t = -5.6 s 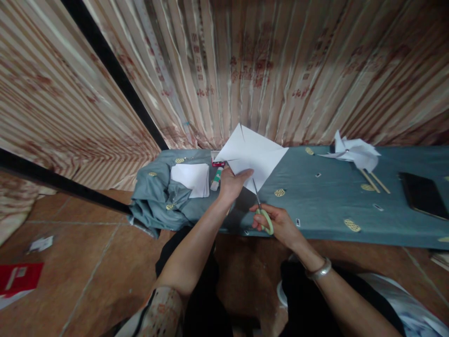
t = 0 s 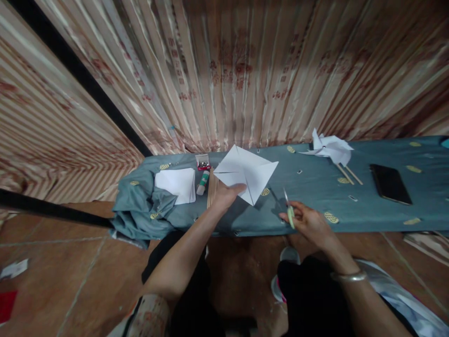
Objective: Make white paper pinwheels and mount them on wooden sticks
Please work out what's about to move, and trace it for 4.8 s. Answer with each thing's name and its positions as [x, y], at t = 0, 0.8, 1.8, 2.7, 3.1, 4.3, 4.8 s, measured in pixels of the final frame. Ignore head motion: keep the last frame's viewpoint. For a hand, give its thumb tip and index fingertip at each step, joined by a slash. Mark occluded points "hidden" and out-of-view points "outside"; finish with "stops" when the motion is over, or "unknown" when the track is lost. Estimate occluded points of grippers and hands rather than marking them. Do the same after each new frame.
white paper square with diagonal slits: [246, 172] [258, 193] stops
scissors with light green handles: [289, 208] [303, 197] stops
green and white glue stick: [203, 182] [203, 182] [203, 182] [205, 180] [222, 176] [273, 191] [286, 186]
white glue stick cap: [201, 190] [201, 190] [201, 190] [211, 189] [217, 188] [202, 184] [203, 184]
left hand: [247, 186]/[241, 176] [249, 194]/[244, 180] [253, 216]/[254, 200] [207, 188]/[203, 175] [220, 182]/[220, 176] [202, 188]/[205, 179] [243, 200]/[247, 191]
right hand: [282, 215]/[285, 206] [309, 198]/[316, 198] [277, 200]/[273, 193] [277, 195]/[277, 188] [263, 191]/[260, 186] [281, 180]/[274, 186] [291, 177]/[286, 184]

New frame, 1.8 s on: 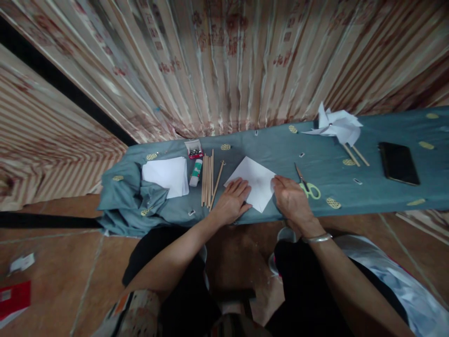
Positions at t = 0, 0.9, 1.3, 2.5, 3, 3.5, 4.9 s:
green and white glue stick: [196, 171] [197, 170] [215, 166] [272, 180] [287, 174] [272, 170] [260, 173]
white glue stick cap: [194, 182] [203, 181] [209, 180] [194, 174] stops
left hand: [251, 206]/[251, 189] [199, 179]/[194, 165] [212, 174]/[212, 165] [194, 178]/[197, 169] [239, 191]/[243, 180] [259, 207]/[260, 189] [259, 207]/[259, 191]
right hand: [275, 188]/[271, 180] [276, 183]/[275, 175] [260, 181]/[257, 175] [281, 168]/[273, 175] [293, 164]/[286, 171] [265, 170]/[268, 169] [252, 177]/[256, 174]

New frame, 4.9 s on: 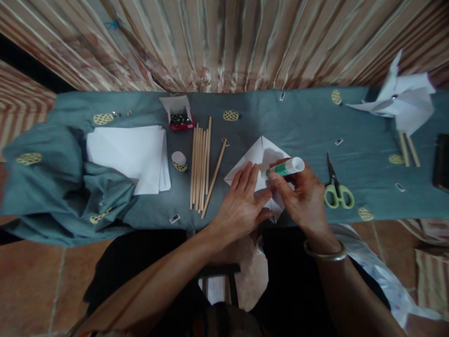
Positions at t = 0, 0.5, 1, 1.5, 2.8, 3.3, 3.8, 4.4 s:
green and white glue stick: [283, 168] [280, 171] [283, 172] [288, 171] [281, 170] [322, 166] [319, 183] [278, 200]
white glue stick cap: [179, 160] [179, 160] [179, 160] [179, 160] [179, 160] [179, 160] [199, 172] [234, 194]
left hand: [270, 213]/[272, 190] [270, 213]/[273, 188] [271, 214]/[274, 189] [271, 213]/[275, 188] [270, 213]/[275, 189] [271, 214]/[281, 184] [181, 164]/[184, 146] [235, 208]/[231, 184]
right hand: [271, 175]/[275, 168] [268, 178]/[271, 169] [271, 180]/[274, 171] [276, 179]/[279, 170] [271, 176]/[274, 169] [337, 161]/[306, 164] [330, 172]/[329, 175] [283, 205]/[282, 192]

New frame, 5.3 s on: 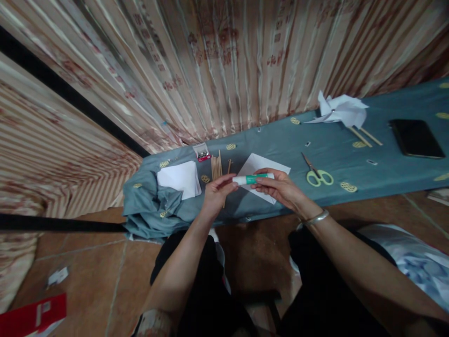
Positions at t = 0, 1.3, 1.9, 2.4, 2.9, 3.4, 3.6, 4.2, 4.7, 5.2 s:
green and white glue stick: [253, 179] [208, 177] stops
white glue stick cap: [239, 181] hidden [205, 189] stops
left hand: [238, 184]/[236, 176] [208, 184]/[203, 180] [260, 198]/[264, 190] [258, 192]/[259, 190] [259, 190]/[260, 190] [259, 189]/[262, 187] stops
right hand: [256, 179]/[256, 175] [277, 165]/[274, 162] [276, 192]/[261, 187] [275, 194]/[263, 187] [267, 183]/[267, 183] [265, 182]/[266, 183] [265, 181]/[265, 183] [264, 180]/[263, 182] [266, 180]/[264, 182] [270, 184]/[257, 175]

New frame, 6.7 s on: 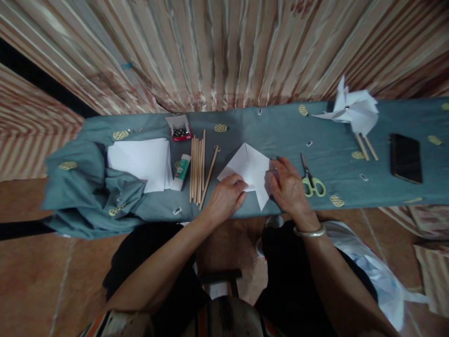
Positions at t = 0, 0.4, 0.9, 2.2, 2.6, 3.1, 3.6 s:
left hand: [245, 193]/[248, 190] [244, 192]/[250, 188] [236, 182]/[245, 182] [253, 201]/[253, 204] [253, 206]/[260, 197] [254, 204]/[257, 203] [254, 203]/[257, 203]
right hand: [272, 175]/[271, 161] [278, 170]/[277, 163] [281, 183]/[280, 175] [274, 194]/[270, 190] [266, 190]/[265, 190] [262, 187]/[260, 187] [261, 187]/[261, 188]

